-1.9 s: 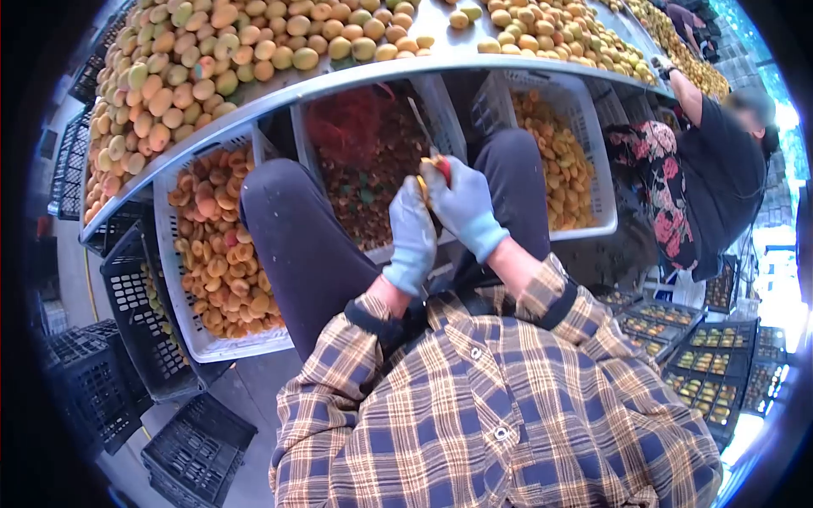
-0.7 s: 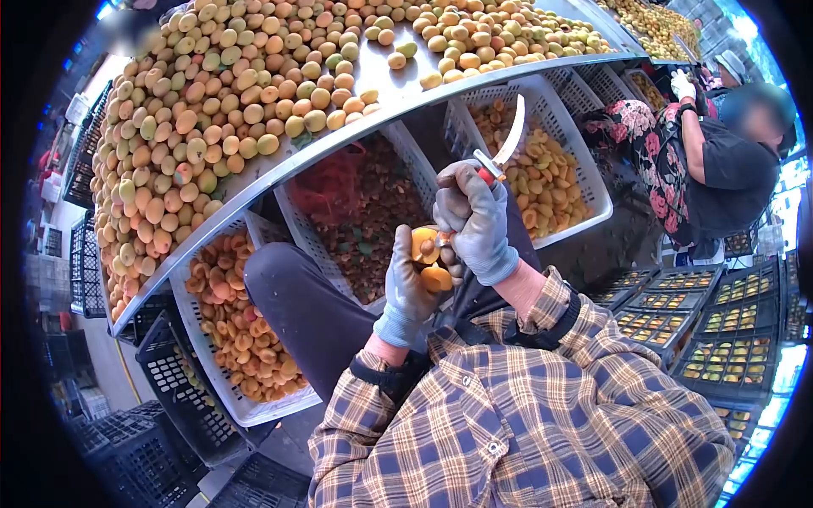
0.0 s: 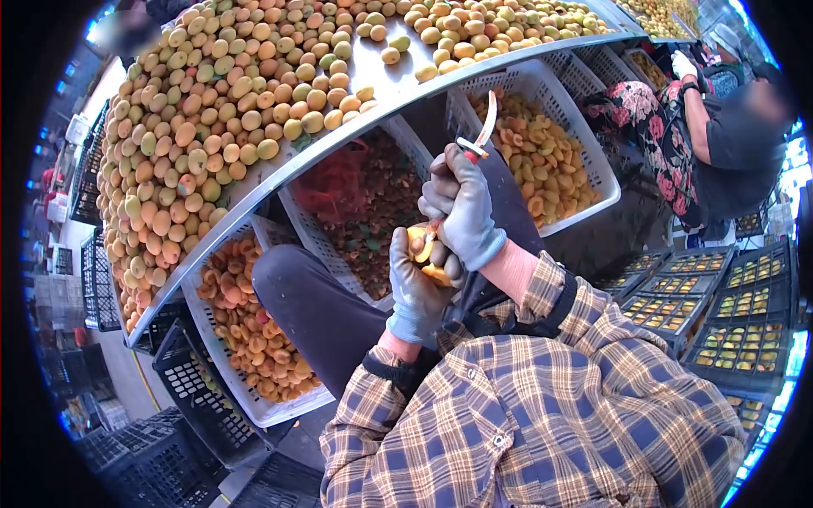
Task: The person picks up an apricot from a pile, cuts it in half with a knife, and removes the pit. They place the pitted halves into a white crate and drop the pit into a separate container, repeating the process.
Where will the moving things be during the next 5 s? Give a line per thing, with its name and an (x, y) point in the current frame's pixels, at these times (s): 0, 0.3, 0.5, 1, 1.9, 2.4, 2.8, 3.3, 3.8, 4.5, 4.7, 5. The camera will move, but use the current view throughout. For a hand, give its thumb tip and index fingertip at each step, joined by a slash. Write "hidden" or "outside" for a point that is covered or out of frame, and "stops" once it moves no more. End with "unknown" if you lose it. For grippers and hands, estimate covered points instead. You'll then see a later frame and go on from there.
red-handled curved knife: (475, 150) (468, 152) (491, 141) (471, 151) (390, 219) (373, 200) (381, 183) (376, 186) (384, 110) (375, 120) stops
orange apricot, halved: (426, 253) (424, 249) (419, 246) (427, 250) (408, 255) (214, 289) hidden hidden hidden hidden hidden hidden
left hand: (398, 226)/(429, 242) (394, 225)/(428, 234) (384, 223)/(428, 222) (397, 229)/(429, 226) (367, 226)/(412, 223) (195, 291)/(215, 272) (223, 185)/(223, 173) (283, 73)/(269, 58) (305, 67)/(293, 63) (326, 64)/(316, 51) (340, 89)/(334, 72) (301, 65)/(302, 51)
right hand: (452, 147)/(444, 170) (444, 147)/(434, 170) (468, 137)/(454, 161) (450, 150)/(439, 172) (391, 238)/(392, 215) (379, 226)/(376, 209) (384, 200)/(381, 201) (378, 199)/(377, 199) (373, 119)/(369, 120) (368, 126)/(368, 131) stops

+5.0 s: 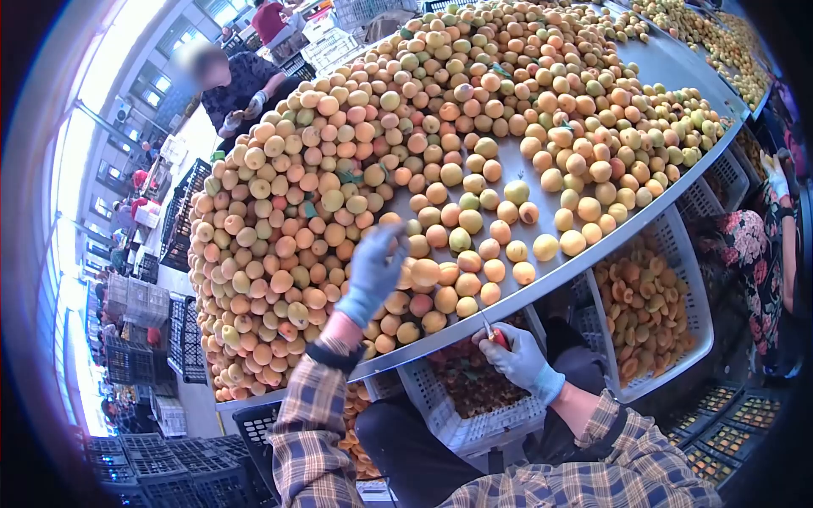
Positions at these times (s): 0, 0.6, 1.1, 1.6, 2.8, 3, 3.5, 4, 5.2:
red-handled curved knife: (490, 333) (488, 329) (498, 327) (505, 317) (511, 319) (509, 322) (509, 324) (492, 336) (571, 302)
green apricot with leaf: hidden hidden hidden hidden hidden (449, 213) (307, 406) hidden hidden
left hand: (406, 246)/(406, 227) (401, 221)/(388, 217) (480, 229)/(456, 222) (442, 176)/(448, 164) (467, 237)/(468, 229) (463, 225)/(461, 219) (305, 416)/(303, 394) (259, 416)/(255, 412) (536, 241)/(530, 215)
right hand: (481, 345)/(478, 345) (480, 343)/(475, 337) (487, 337)/(483, 332) (495, 328)/(491, 332) (497, 327)/(493, 329) (496, 328)/(492, 332) (499, 335)/(495, 337) (482, 346)/(483, 349) (555, 303)/(547, 300)

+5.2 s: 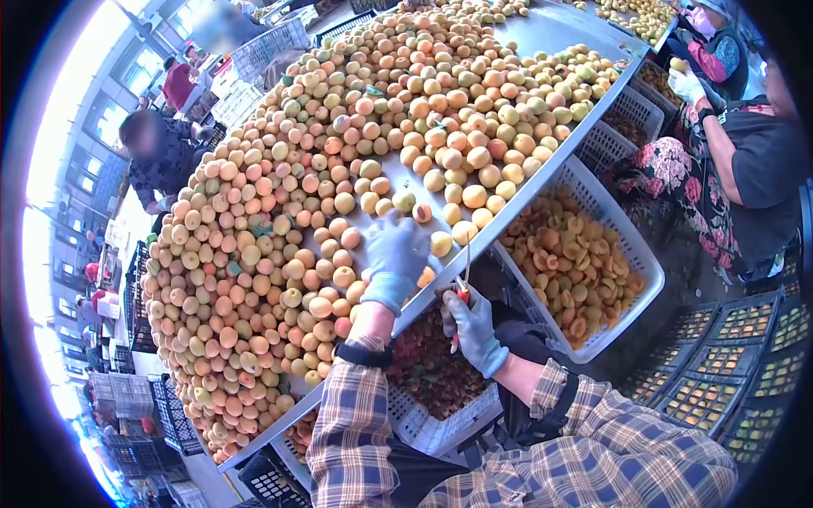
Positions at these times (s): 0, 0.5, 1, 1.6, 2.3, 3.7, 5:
red-handled curved knife: (464, 290) (437, 309) (443, 416) (447, 436) (448, 427) (444, 405) (445, 412)
yellow-green apricot: hidden (395, 313) (414, 414) (418, 425) (420, 416) (423, 411) (427, 404)
left hand: (423, 242)/(411, 220) (397, 325)/(390, 296) (408, 425)/(399, 390) (420, 438)/(410, 404) (413, 421)/(417, 405) (418, 413)/(424, 394) (405, 404)/(432, 398)
right hand: (447, 295)/(439, 294) (429, 318)/(422, 321) (446, 429)/(450, 427) (448, 453)/(463, 442) (448, 437)/(461, 433) (444, 419)/(452, 420) (444, 426)/(455, 418)

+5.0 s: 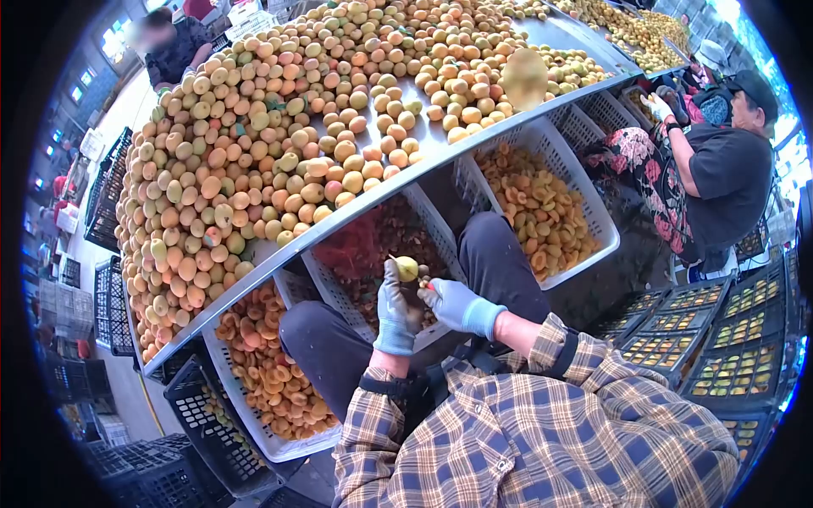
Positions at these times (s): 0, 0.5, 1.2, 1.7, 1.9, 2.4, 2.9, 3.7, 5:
red-handled curved knife: (420, 282) (423, 281) (424, 282) (438, 270) (436, 286) (425, 299) (402, 270) (429, 289) (454, 241)
yellow-green apricot: (405, 268) (410, 268) (418, 267) (436, 283) (436, 296) (427, 294) (399, 284) (429, 298) (413, 283)
left hand: (384, 263)/(410, 265) (392, 263)/(420, 264) (400, 265)/(425, 265) (419, 281)/(436, 271) (421, 282)/(442, 284) (407, 275)/(433, 294) (380, 281)/(414, 285) (404, 277)/(434, 282) (386, 274)/(419, 275)
right hand: (420, 294)/(428, 295) (417, 290)/(419, 296) (420, 290)/(420, 297) (441, 298)/(440, 264) (444, 307)/(435, 273) (427, 310)/(422, 278) (399, 289)/(405, 275) (428, 317)/(424, 275) (448, 251)/(427, 265)

